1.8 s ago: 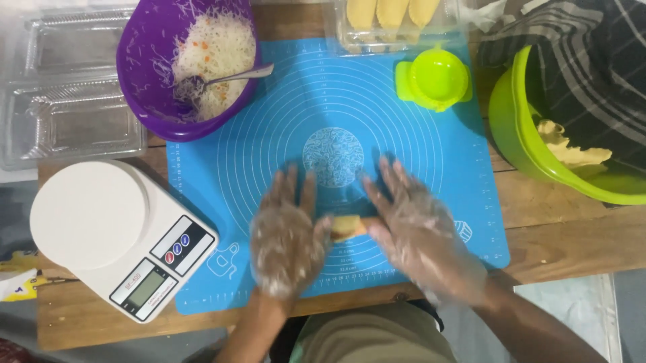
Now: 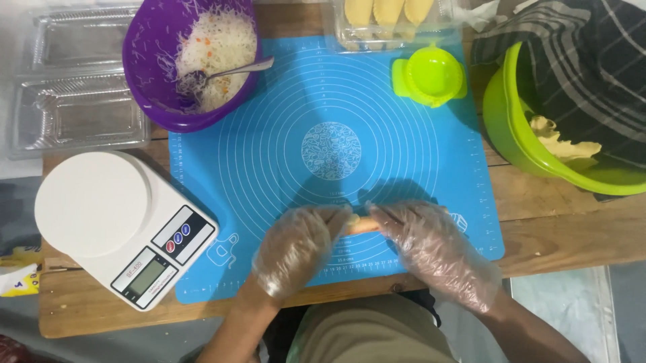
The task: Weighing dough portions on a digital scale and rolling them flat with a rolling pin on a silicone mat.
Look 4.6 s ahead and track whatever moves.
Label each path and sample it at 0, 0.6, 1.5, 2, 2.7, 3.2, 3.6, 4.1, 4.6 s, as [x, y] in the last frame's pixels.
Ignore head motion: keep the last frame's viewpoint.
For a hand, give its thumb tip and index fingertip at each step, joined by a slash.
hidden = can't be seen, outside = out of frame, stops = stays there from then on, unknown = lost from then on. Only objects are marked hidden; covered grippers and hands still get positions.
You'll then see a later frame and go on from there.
wooden rolling pin: [361, 226] [367, 264] [344, 193] [348, 207] [358, 194] [359, 206] [370, 224] [366, 178] [376, 227]
flat round piece of dough: [352, 219] [341, 210] [337, 203] [337, 203] [340, 196] [345, 207] [346, 228] [341, 179] [350, 231]
left hand: [329, 212]/[325, 206] [318, 212]/[316, 188] [327, 156]/[303, 110] [327, 183]/[307, 134] [326, 158]/[305, 114] [304, 178]/[296, 136] [301, 211]/[303, 171] [329, 141]/[305, 99] [351, 250]/[338, 194]
right hand: [404, 219]/[368, 208] [421, 249]/[403, 234] [355, 167]/[364, 129] [368, 194]/[369, 154] [364, 174]/[367, 126] [367, 190]/[368, 155] [375, 221]/[374, 173] [364, 148]/[369, 105] [385, 238]/[378, 189]

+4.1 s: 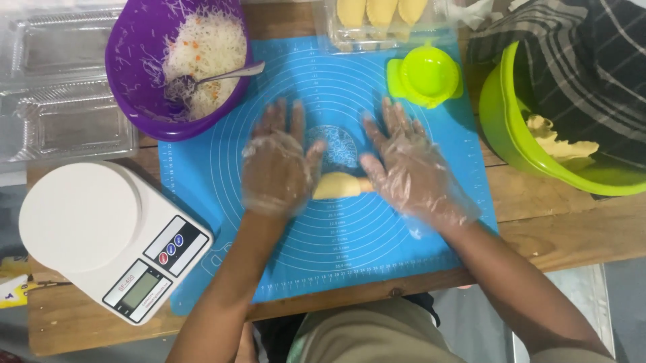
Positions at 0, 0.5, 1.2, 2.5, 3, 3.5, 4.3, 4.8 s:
wooden rolling pin: [361, 185] [373, 235] [366, 251] [357, 194] [356, 231] [354, 222] [356, 237] [351, 212]
flat round piece of dough: [336, 186] [347, 239] [354, 228] [346, 225] stops
left hand: [323, 147]/[297, 105] [348, 259]/[333, 203] [332, 217]/[330, 213] [338, 149]/[316, 106] [282, 217]/[315, 183] [332, 203]/[310, 156] [330, 234]/[306, 184] [327, 183]/[301, 141]
right hand: [359, 155]/[363, 110] [382, 246]/[374, 197] [426, 232]/[385, 230] [375, 167]/[386, 127] [372, 237]/[374, 185] [374, 212]/[385, 154] [377, 241]/[381, 187] [364, 192]/[370, 143]

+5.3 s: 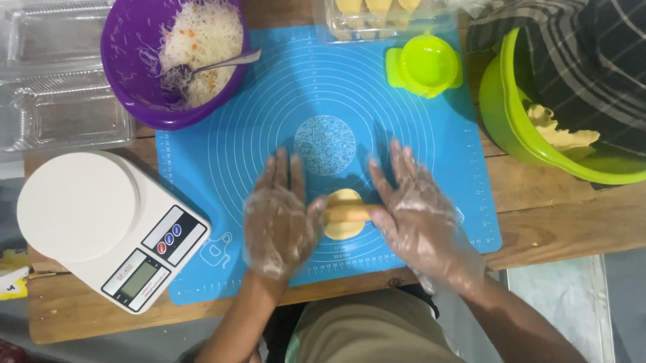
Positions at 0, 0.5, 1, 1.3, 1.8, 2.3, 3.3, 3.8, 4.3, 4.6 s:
wooden rolling pin: [352, 214] [358, 244] [367, 252] [355, 305] [359, 248] [354, 206] [373, 211] [359, 206] [357, 184] [377, 213]
flat round piece of dough: [343, 214] [343, 214] [343, 214] [346, 226] [345, 203] [345, 203] [349, 215] [348, 204] [344, 185] [351, 216]
left hand: [329, 199]/[300, 152] [329, 257]/[297, 210] [342, 242]/[312, 211] [344, 197]/[336, 212] [286, 185]/[296, 184] [331, 173]/[304, 129] [313, 198]/[311, 153] [327, 179]/[303, 134] [323, 150]/[301, 108] [335, 207]/[312, 157]
right hand: [363, 211]/[370, 161] [380, 255]/[385, 207] [393, 262]/[382, 227] [408, 279]/[396, 268] [415, 247]/[406, 228] [377, 201]/[379, 170] [374, 218]/[376, 164] [378, 190]/[381, 138] [374, 158]/[375, 109] [375, 212]/[378, 159]

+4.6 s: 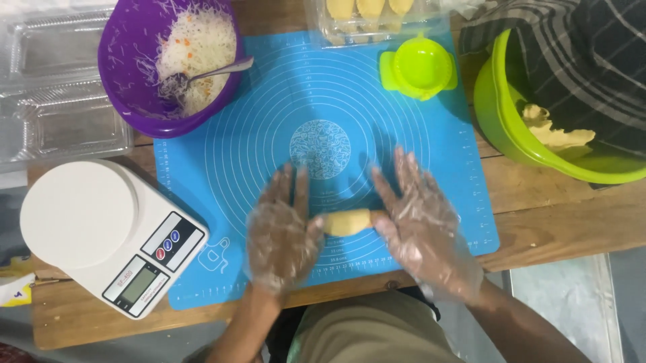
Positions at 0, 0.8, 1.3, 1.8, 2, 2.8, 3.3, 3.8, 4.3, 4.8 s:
wooden rolling pin: [371, 219] [356, 227] [364, 268] [357, 228] [353, 217] [354, 211] [358, 240] [354, 213] [350, 194] [357, 235]
left hand: [329, 213]/[306, 164] [333, 208]/[342, 217] [315, 213]/[312, 197] [338, 195]/[315, 146] [338, 178]/[315, 129] [334, 173]/[307, 129] [342, 229]/[314, 177] [331, 181]/[306, 136] [323, 146]/[295, 105] [342, 233]/[312, 179]
right hand: [370, 218]/[372, 164] [401, 218]/[386, 207] [426, 260]/[404, 244] [372, 226]/[374, 186] [377, 205]/[379, 154] [374, 193]/[376, 146] [375, 255]/[376, 201] [375, 194]/[371, 144] [368, 161]/[370, 111] [371, 241]/[374, 190]

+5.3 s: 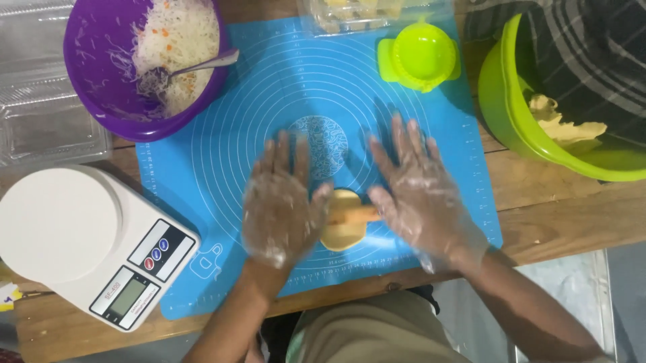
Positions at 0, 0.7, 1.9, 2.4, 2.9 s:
wooden rolling pin: [354, 215] [355, 232] [349, 206] [347, 177] [360, 236]
left hand: [330, 183]/[301, 133] [335, 213]/[304, 163] [326, 173]/[299, 126] [320, 118]/[288, 82] [343, 245]/[318, 190]
right hand: [368, 187]/[372, 131] [374, 228]/[371, 175] [363, 183]/[358, 135] [357, 131]/[359, 97] [372, 241]/[376, 185]

